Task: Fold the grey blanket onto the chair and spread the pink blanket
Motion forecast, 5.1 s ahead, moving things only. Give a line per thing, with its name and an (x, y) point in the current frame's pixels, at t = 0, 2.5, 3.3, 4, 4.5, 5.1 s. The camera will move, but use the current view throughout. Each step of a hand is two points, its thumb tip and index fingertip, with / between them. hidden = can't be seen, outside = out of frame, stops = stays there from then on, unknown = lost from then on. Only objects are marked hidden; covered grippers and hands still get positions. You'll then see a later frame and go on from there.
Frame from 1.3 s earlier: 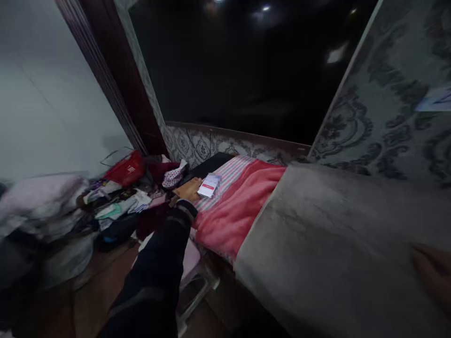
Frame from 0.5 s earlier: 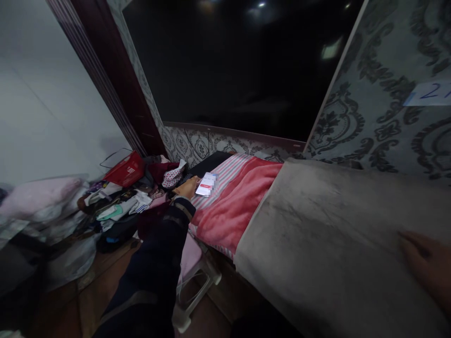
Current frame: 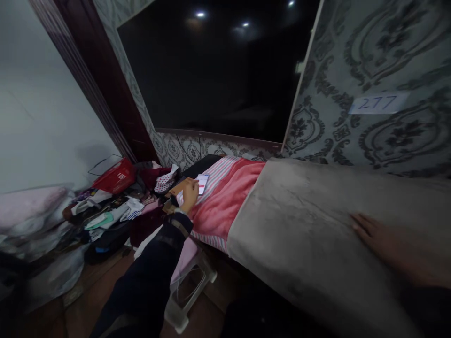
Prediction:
grey blanket: (338, 225) (376, 241) (380, 259) (358, 242) (331, 229) (339, 239)
left hand: (199, 183)/(200, 182) (247, 210)/(239, 220) (230, 217)/(229, 221) (308, 223)/(305, 208) (283, 194)/(281, 184) (290, 181)/(286, 174)

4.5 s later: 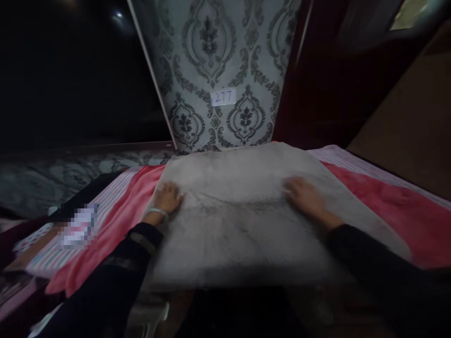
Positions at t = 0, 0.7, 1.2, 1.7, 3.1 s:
grey blanket: (236, 207) (243, 208) (242, 205) (247, 199) (249, 209)
left hand: (189, 198)/(186, 188) (194, 182)/(189, 176) (210, 179)/(212, 172) (172, 169)/(171, 169) (248, 241)/(244, 222)

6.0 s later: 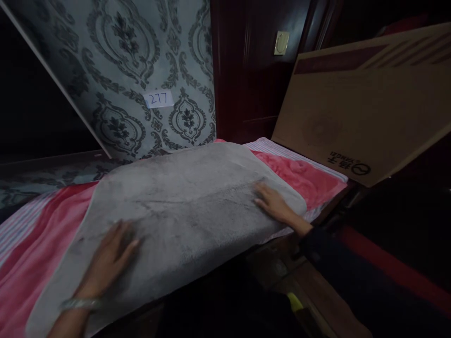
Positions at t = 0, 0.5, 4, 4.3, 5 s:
grey blanket: (190, 207) (185, 202) (198, 206) (192, 213) (205, 208)
left hand: (135, 239)/(131, 220) (159, 228)/(160, 212) (61, 325)/(67, 298) (159, 279)/(154, 255) (87, 317)/(82, 281)
right hand: (258, 198)/(254, 189) (255, 177)/(254, 167) unknown

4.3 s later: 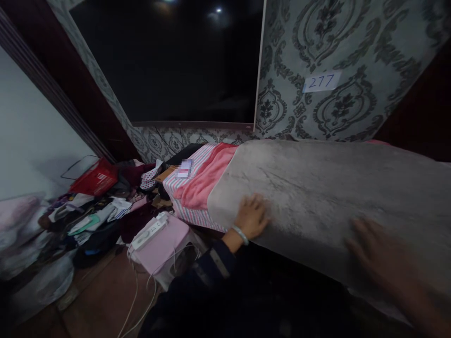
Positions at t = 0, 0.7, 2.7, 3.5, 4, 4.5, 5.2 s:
grey blanket: (317, 192) (331, 197) (298, 192) (317, 192) (320, 190) (330, 195) (332, 207)
left hand: (269, 218)/(268, 202) (222, 206)/(225, 189) unknown
right hand: (337, 239)/(334, 213) (447, 284)/outside outside outside outside outside outside

